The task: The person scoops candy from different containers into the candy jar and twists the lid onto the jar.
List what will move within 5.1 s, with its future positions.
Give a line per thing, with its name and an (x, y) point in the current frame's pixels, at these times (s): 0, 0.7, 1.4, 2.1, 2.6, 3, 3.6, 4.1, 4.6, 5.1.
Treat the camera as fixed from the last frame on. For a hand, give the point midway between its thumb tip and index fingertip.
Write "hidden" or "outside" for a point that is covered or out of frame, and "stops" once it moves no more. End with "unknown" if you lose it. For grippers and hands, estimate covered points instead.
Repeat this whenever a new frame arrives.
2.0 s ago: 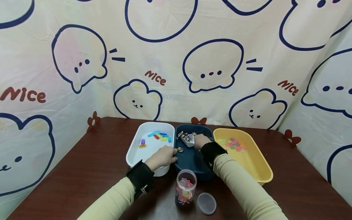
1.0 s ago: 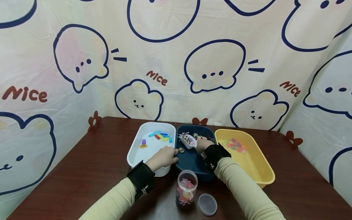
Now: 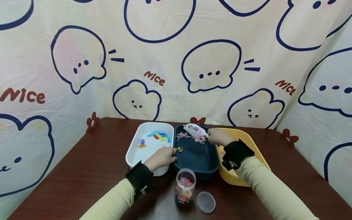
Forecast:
white plastic scoop: (197, 131) (205, 158) (206, 168) (206, 169) (202, 165) (200, 164) (197, 162) (178, 149) (163, 146) (164, 143)
scoopful of swirl lollipop candies: (196, 129) (201, 157) (199, 172) (191, 175) (186, 179) stops
left hand: (183, 157) (181, 151) (192, 176) (191, 176) (191, 176) (192, 176) (190, 176) (158, 155) (138, 148) (137, 150)
right hand: (215, 141) (230, 162) (231, 165) (231, 163) (225, 157) (225, 155) (219, 156) (198, 141) (175, 140) (173, 132)

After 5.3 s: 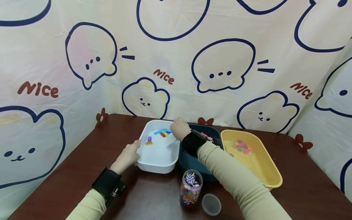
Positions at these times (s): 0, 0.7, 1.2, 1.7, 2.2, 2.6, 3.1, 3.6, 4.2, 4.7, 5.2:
white plastic scoop: (170, 140) (159, 134) (157, 136) (158, 136) (159, 133) (160, 135) (165, 136) (173, 138) (202, 157) (208, 168) (209, 169)
scoopful of colorful translucent candies: (163, 133) (152, 132) (153, 131) (155, 133) (154, 132) (156, 134) (162, 136) (170, 138) (195, 159) (202, 172) (197, 175)
left hand: (144, 148) (144, 148) (144, 148) (144, 148) (145, 148) (144, 148) (145, 148) (145, 148) (147, 147) (194, 174) (198, 178)
right hand: (181, 131) (173, 133) (172, 142) (175, 142) (175, 139) (176, 138) (182, 138) (196, 138) (228, 157) (235, 166) (237, 165)

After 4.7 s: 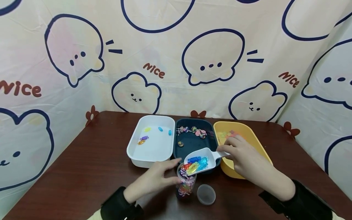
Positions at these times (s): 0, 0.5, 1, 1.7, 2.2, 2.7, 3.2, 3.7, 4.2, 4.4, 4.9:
white plastic scoop: (202, 161) (202, 161) (210, 161) (202, 162) (207, 159) (204, 155) (211, 155) (206, 148) (199, 156) (199, 157) (200, 159)
scoopful of colorful translucent candies: (195, 164) (191, 168) (193, 168) (188, 170) stops
right hand: (228, 156) (229, 156) (238, 155) (230, 157) (236, 152) (234, 148) (242, 149) (226, 154) (216, 161) stops

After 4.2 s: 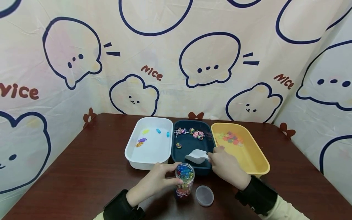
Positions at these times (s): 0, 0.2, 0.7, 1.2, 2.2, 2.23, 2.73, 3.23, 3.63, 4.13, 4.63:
white plastic scoop: (197, 156) (197, 158) (198, 160) (219, 164) (219, 164) (219, 164) (219, 164) (219, 164) (219, 164) (219, 164) hidden
round translucent jar lid: (205, 196) (205, 196) (205, 196) (204, 197) (187, 171) stops
left hand: (190, 172) (190, 172) (190, 173) (190, 174) (191, 178) stops
right hand: (213, 161) (213, 163) (215, 162) (207, 188) (187, 174) (186, 175) (187, 180) (183, 178) (183, 173) (186, 174) unknown

